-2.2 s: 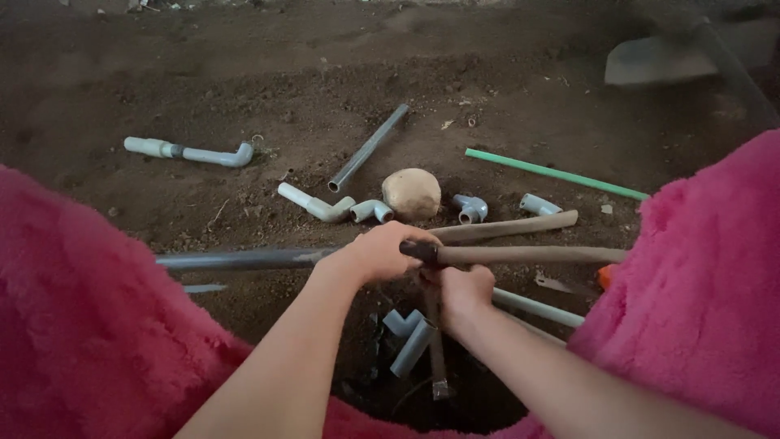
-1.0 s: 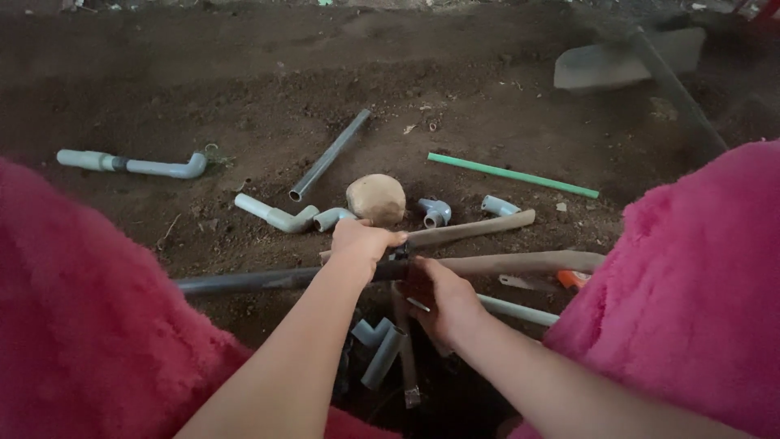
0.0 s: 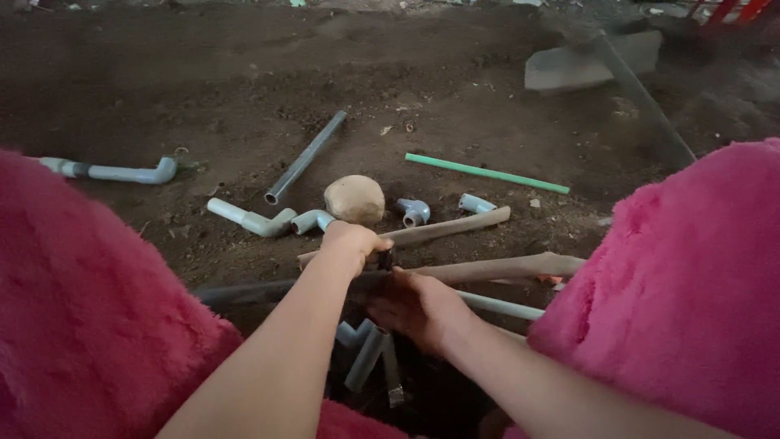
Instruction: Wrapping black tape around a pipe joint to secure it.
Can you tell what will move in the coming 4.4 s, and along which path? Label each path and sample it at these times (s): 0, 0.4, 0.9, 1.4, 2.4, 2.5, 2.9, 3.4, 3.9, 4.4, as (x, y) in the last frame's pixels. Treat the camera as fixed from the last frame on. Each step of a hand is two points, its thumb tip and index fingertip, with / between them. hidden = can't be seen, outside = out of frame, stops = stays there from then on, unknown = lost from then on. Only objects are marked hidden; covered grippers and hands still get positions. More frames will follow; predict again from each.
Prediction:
roll of black tape: (385, 257) (385, 254) (376, 276) (365, 302) (326, 207) (331, 199) (341, 183) (351, 199) (352, 213) (352, 216)
long gray pipe joined to a wooden stick: (388, 279) (393, 275) (366, 259) (360, 267) (348, 256) (347, 258) (350, 259) (351, 275) (352, 283) (351, 283)
left hand: (385, 238)/(358, 243) (388, 236)/(360, 236) (383, 270)/(365, 281) (382, 316)/(336, 309) (310, 177)/(332, 186) (310, 170)/(334, 180) (317, 161)/(322, 172) (328, 180)/(321, 199) (336, 197)/(328, 208) (348, 201)/(340, 206)
right hand: (392, 268)/(383, 275) (398, 271)/(381, 270) (396, 251)/(386, 256) (365, 250)/(381, 267) (360, 240)/(358, 250) (359, 237)/(356, 252) (356, 242)/(354, 253) (355, 266)/(355, 260) (356, 261)/(359, 266) (353, 260)/(355, 266)

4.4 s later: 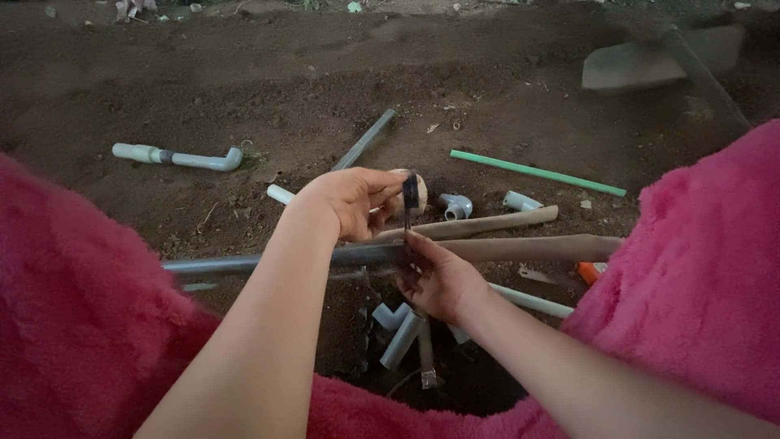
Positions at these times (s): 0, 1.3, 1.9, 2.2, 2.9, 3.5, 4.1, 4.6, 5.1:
roll of black tape: (411, 190) (411, 204) (408, 205) (415, 210) (400, 205) (389, 201) (393, 221) (392, 226) (370, 172)
long gray pipe joined to a wooden stick: (405, 255) (408, 253) (409, 255) (408, 255) (430, 259) (413, 251) (415, 257) (416, 263) (417, 266)
left hand: (408, 176)/(399, 181) (416, 191)/(399, 190) (408, 188)/(401, 196) (422, 185)/(404, 190) (415, 205)/(422, 211) (376, 180)/(373, 189) (382, 206)/(374, 208) (379, 209)/(365, 215) (348, 157)/(356, 164)
right hand: (408, 233)/(409, 240) (416, 238)/(422, 253) (420, 245)/(415, 247) (414, 244)/(414, 244) (414, 289)/(419, 270) (448, 227)/(427, 236) (443, 225)/(425, 238) (432, 248)/(434, 261) (427, 257)/(428, 265)

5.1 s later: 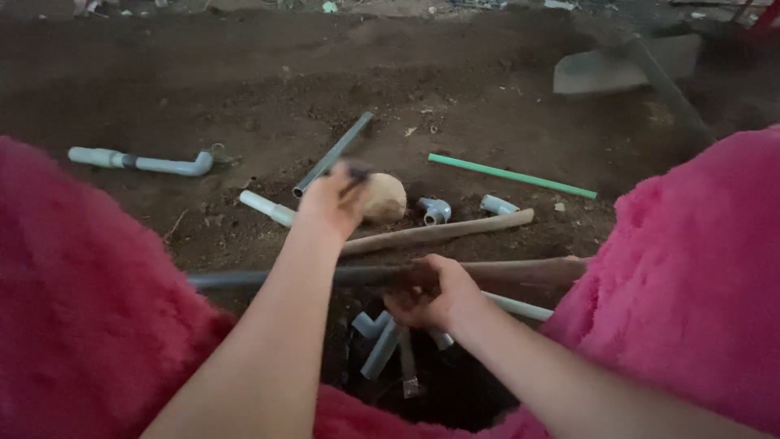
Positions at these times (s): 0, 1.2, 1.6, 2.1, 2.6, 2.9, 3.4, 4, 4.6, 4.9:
roll of black tape: (353, 178) (442, 196) (431, 218) (417, 194) (410, 184) (402, 180) (404, 188) (391, 171) (398, 167) (398, 163)
long gray pipe joined to a wooden stick: (402, 276) (376, 278) stops
left hand: (330, 164)/(339, 170) (408, 226)/(395, 197) (394, 219)/(414, 222) (399, 216)/(406, 202) (399, 216)/(404, 199) (392, 216)/(398, 202) (392, 218)/(397, 206) (375, 204)/(382, 185) (387, 213)/(389, 193) (385, 216)/(386, 196)
right hand: (413, 265)/(414, 272) (456, 209)/(423, 168) (445, 234)/(417, 176) (438, 180)/(427, 150) (463, 165)/(442, 158) (438, 175)/(443, 161) (449, 179)/(452, 180) (443, 175)/(414, 168) (438, 184)/(408, 157) (430, 190)/(405, 157)

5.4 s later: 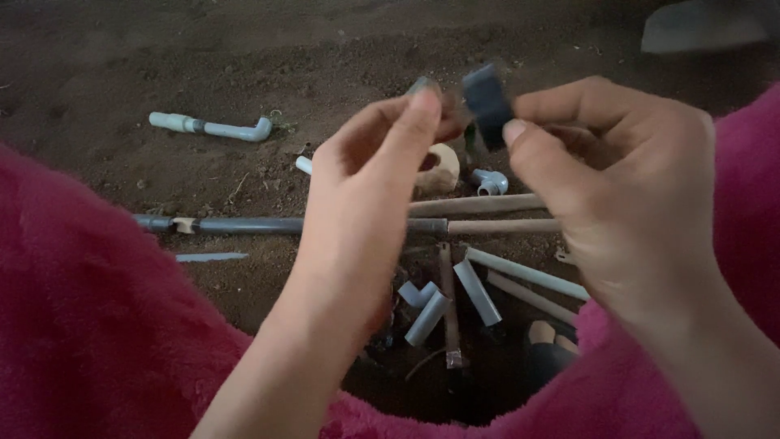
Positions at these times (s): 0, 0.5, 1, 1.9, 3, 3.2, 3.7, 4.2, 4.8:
roll of black tape: (487, 107) (463, 115) (477, 101) (466, 115) (479, 128) (483, 131) (495, 130) (473, 122) (479, 130)
left hand: (429, 110)/(460, 124) (473, 127)/(490, 119) (492, 128)/(505, 106) (418, 122)/(441, 128) (460, 138)/(491, 161) (467, 145)/(495, 169) (461, 139)/(500, 164) (440, 127)/(484, 150) (471, 139)/(497, 164)
right hand: (519, 142)/(503, 123) (503, 157)/(505, 141) (504, 148)/(521, 142) (496, 140)/(488, 82) (510, 150)/(484, 102) (509, 157)/(478, 103) (556, 142)/(505, 100) (501, 143)/(480, 93) (525, 158)/(488, 116)

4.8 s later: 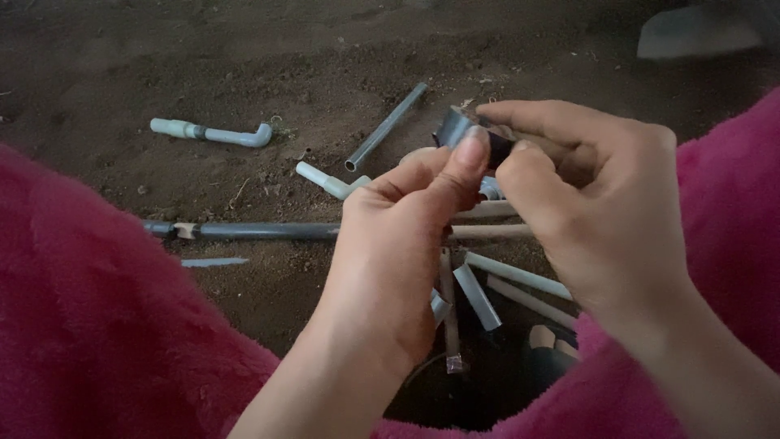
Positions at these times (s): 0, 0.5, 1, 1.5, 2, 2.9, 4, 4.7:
roll of black tape: (475, 135) (469, 132) (448, 130) (463, 137) (449, 137) (433, 130) (462, 162) (351, 167)
left hand: (467, 145)/(493, 169) (434, 127)/(477, 144) (421, 128)/(471, 143) (428, 127)/(474, 150) (407, 136)/(438, 149) (382, 109)/(424, 138) (405, 133)/(430, 130) (337, 94)/(342, 163)
right hand: (521, 163)/(484, 122) (521, 150)/(497, 107) (477, 145)/(490, 132) (499, 149)/(504, 142) (514, 139)/(523, 135) (484, 158)/(473, 170) (577, 131)/(582, 143) (527, 162)/(499, 171)

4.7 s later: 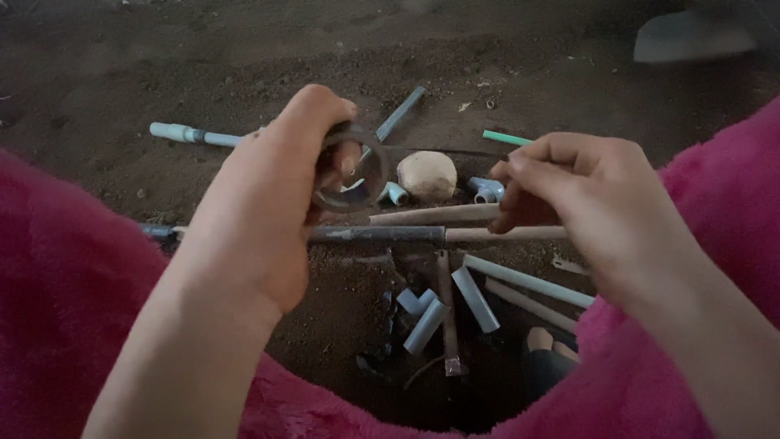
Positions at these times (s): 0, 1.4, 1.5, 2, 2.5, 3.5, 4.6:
roll of black tape: (349, 171) (469, 177) (465, 179) (453, 186) (469, 183) (438, 217) (432, 223)
left hand: (334, 99)/(339, 166) (440, 208)/(456, 208) (418, 187)/(451, 187) (395, 167)/(418, 173) (390, 133)/(422, 129) (409, 119)/(441, 110) (424, 159)/(442, 173)
right hand: (523, 165)/(496, 174) (497, 204)/(480, 196) (494, 210)/(479, 197) (490, 229)/(478, 208) (474, 219)/(462, 213) (445, 267)/(445, 270) (453, 287)/(463, 284)

